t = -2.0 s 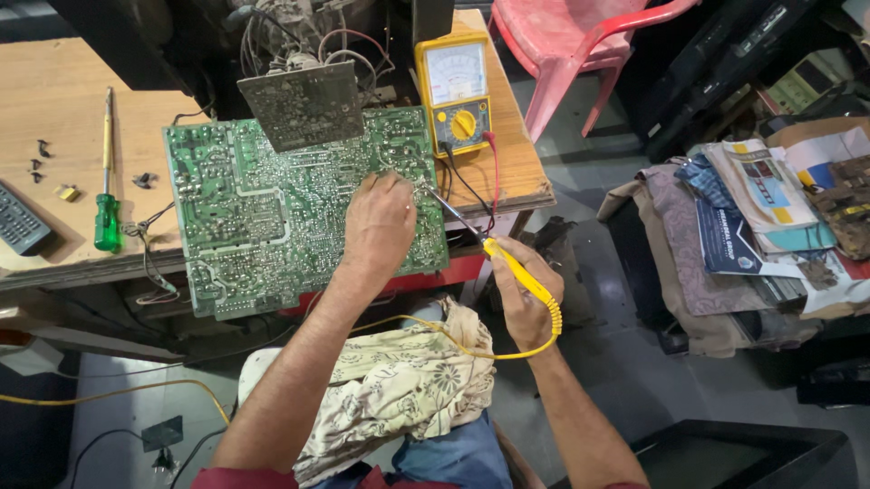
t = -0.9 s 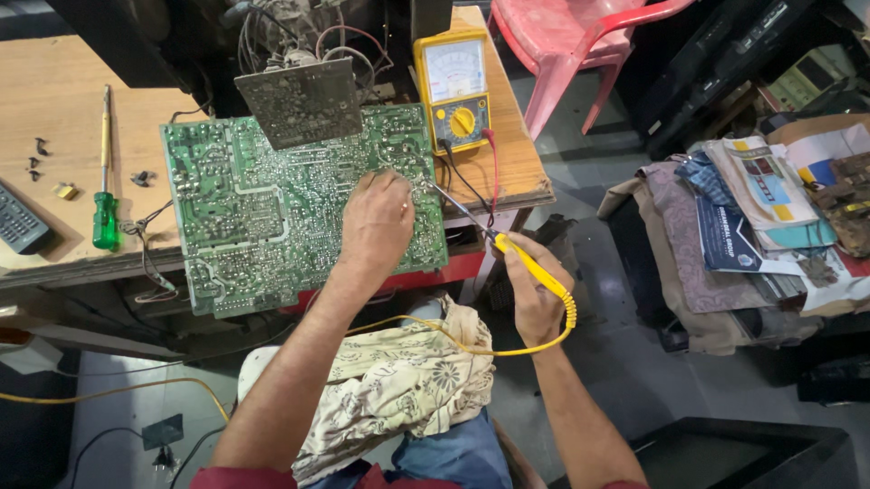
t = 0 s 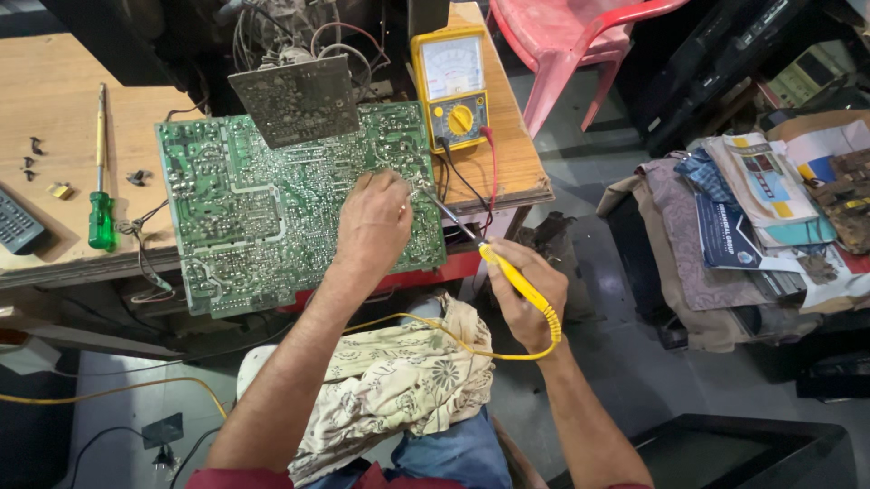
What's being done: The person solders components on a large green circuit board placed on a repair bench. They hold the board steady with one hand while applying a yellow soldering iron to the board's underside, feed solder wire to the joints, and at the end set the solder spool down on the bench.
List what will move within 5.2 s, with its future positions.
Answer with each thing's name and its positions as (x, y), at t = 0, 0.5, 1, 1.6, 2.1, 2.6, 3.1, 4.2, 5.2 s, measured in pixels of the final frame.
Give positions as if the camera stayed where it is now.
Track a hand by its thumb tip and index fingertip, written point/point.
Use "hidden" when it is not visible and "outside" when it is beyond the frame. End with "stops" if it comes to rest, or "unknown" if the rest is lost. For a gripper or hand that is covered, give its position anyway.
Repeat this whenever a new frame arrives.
yellow soldering iron: (496, 259) (499, 256) (494, 260) (491, 261) (494, 260) (485, 267) (480, 271) (476, 273) (472, 273)
left hand: (403, 202)/(403, 196) (406, 206)/(404, 198) (407, 204)/(403, 199) (408, 206)/(405, 196) (408, 206)/(407, 194) (400, 207)/(397, 199) (400, 239)/(396, 235) (399, 273)/(395, 267) (398, 275)/(395, 268)
right hand: (493, 262)/(494, 246) (498, 259)/(498, 244) (491, 265)/(493, 248) (489, 264)/(492, 248) (490, 264)/(493, 248) (479, 272)/(482, 254) (477, 276)/(480, 259) (473, 277)/(476, 260) (468, 276)/(471, 262)

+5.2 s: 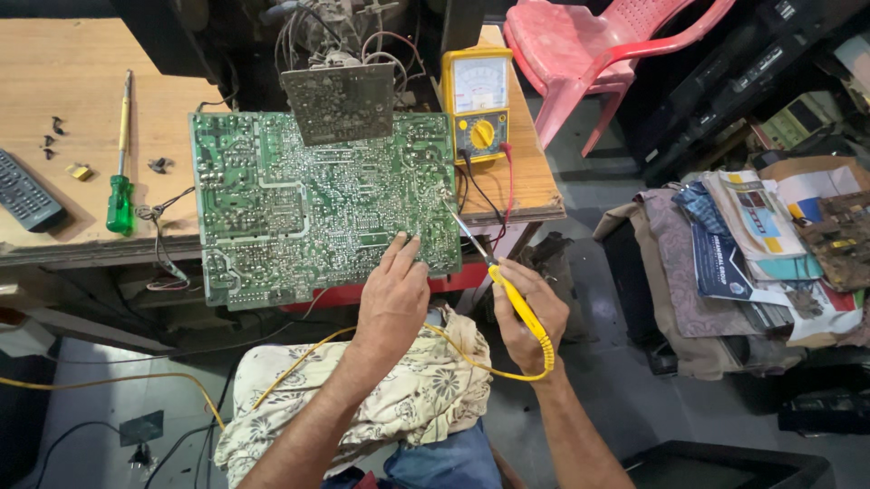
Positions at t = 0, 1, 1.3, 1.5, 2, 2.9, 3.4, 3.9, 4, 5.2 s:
yellow soldering iron: (502, 280) (507, 276) (510, 279) (510, 279) (506, 278) (532, 280) (573, 290) (582, 320) (589, 329) (470, 379)
left hand: (424, 278)/(421, 271) (425, 278)/(422, 272) (425, 279)/(422, 272) (425, 279)/(422, 273) (424, 278)/(421, 271) (423, 281)/(422, 272) (423, 294)/(424, 288) (431, 398)/(435, 381) (422, 422)/(432, 395) (428, 411)/(418, 410)
right hand: (497, 282)/(502, 269) (504, 278)/(508, 264) (508, 281)/(511, 267) (507, 281)/(511, 268) (502, 280)/(507, 265) (531, 284)/(534, 267) (573, 296)/(577, 278) (583, 326)/(586, 309) (589, 336)/(593, 319) (457, 380)/(466, 356)

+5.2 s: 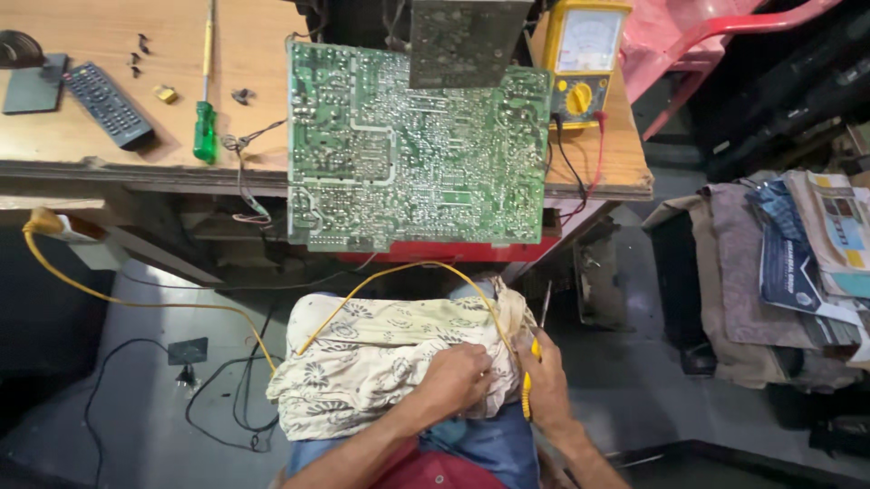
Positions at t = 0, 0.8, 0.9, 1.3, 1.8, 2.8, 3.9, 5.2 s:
yellow soldering iron: (534, 352) (563, 349) (540, 355) (514, 360) (516, 355) (530, 342) (462, 333) (431, 318)
small red solder wire spool: hidden hidden (460, 355) (453, 366) (435, 368) (353, 332) (279, 304) (285, 290)
left hand: (493, 377)/(482, 374) (477, 347)/(466, 347) (483, 354)/(470, 353) (472, 368)/(467, 356) (462, 370)/(457, 358) (381, 323)/(374, 320) (305, 283)/(297, 280) (309, 272)/(301, 268)
right hand: (522, 351)/(531, 328) (542, 347)/(541, 333) (521, 355)/(517, 341) (488, 359)/(487, 352) (487, 354)/(491, 354) (515, 344)/(520, 334) (459, 341)/(462, 316) (431, 324)/(431, 305)

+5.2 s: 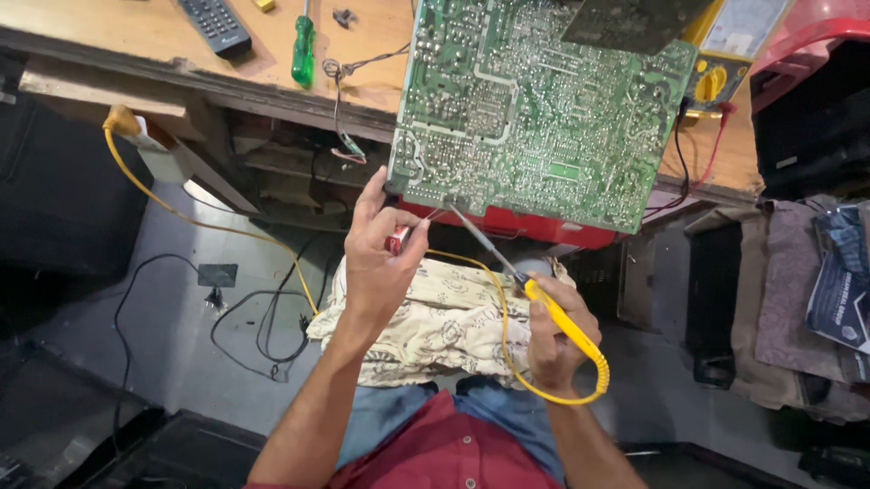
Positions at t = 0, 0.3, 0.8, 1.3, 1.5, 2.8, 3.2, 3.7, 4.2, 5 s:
yellow soldering iron: (540, 296) (540, 303) (547, 320) (540, 314) (538, 311) stops
left hand: (425, 226)/(419, 221) (427, 231)/(419, 228) (427, 242)/(418, 241) (428, 241)/(418, 240) stops
right hand: (539, 302)/(543, 282) (539, 306)/(542, 287) (542, 320)/(547, 302) (533, 314)/(538, 297) (533, 311)/(537, 295) stops

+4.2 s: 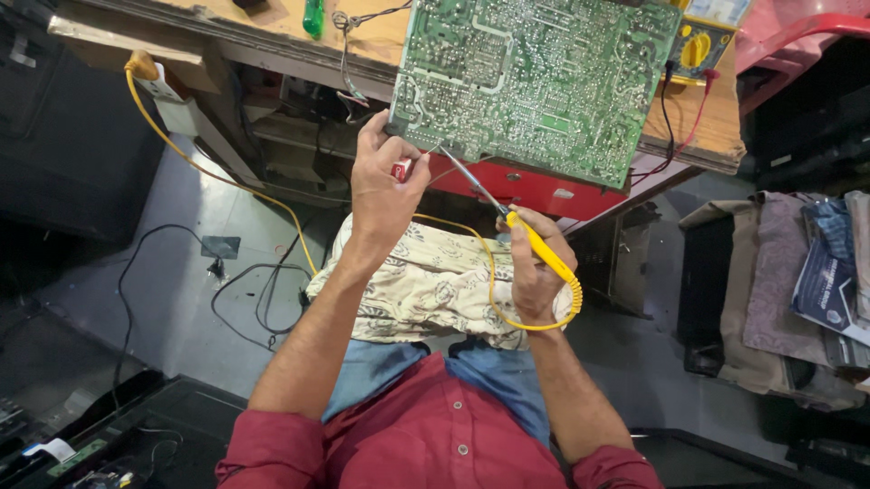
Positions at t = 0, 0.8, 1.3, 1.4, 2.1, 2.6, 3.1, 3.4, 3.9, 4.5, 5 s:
right hand: (519, 229)/(519, 212) (522, 228)/(521, 213) (520, 227)/(519, 212) (522, 227)/(521, 212) (524, 222)/(523, 207) (523, 220)/(521, 207) (524, 222)/(522, 208) (528, 219)/(526, 206) (534, 218)/(531, 205) (525, 218)/(523, 204) (524, 218)/(522, 204)

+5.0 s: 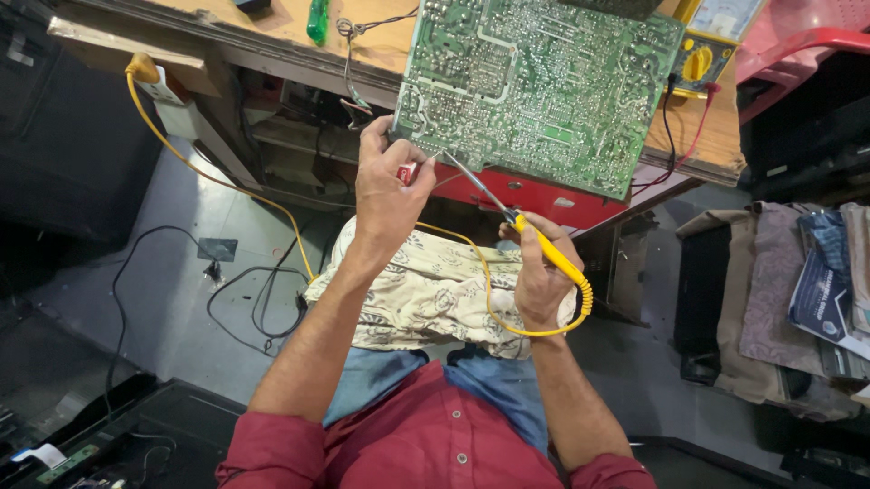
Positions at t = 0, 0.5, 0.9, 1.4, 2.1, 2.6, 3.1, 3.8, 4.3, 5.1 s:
yellow soldering iron: (529, 230) (532, 229) (535, 228) (531, 226) (533, 222) (535, 229) (518, 231) (503, 238) stops
left hand: (432, 163)/(423, 160) (428, 161)/(419, 159) (427, 162)/(419, 159) (427, 162)/(418, 160) (430, 159)/(419, 157) (416, 166)/(406, 166) (419, 165)/(411, 165) (419, 166)/(410, 165) (422, 164)/(413, 163) (433, 165)/(424, 165)
right hand: (528, 230)/(527, 216) (533, 229)/(532, 216) (537, 228)/(533, 214) (531, 227)/(528, 213) (534, 222)/(530, 210) (535, 228)/(533, 214) (515, 231)/(515, 216) (498, 240)/(505, 222) (496, 241)/(503, 225) (500, 245)/(511, 227)

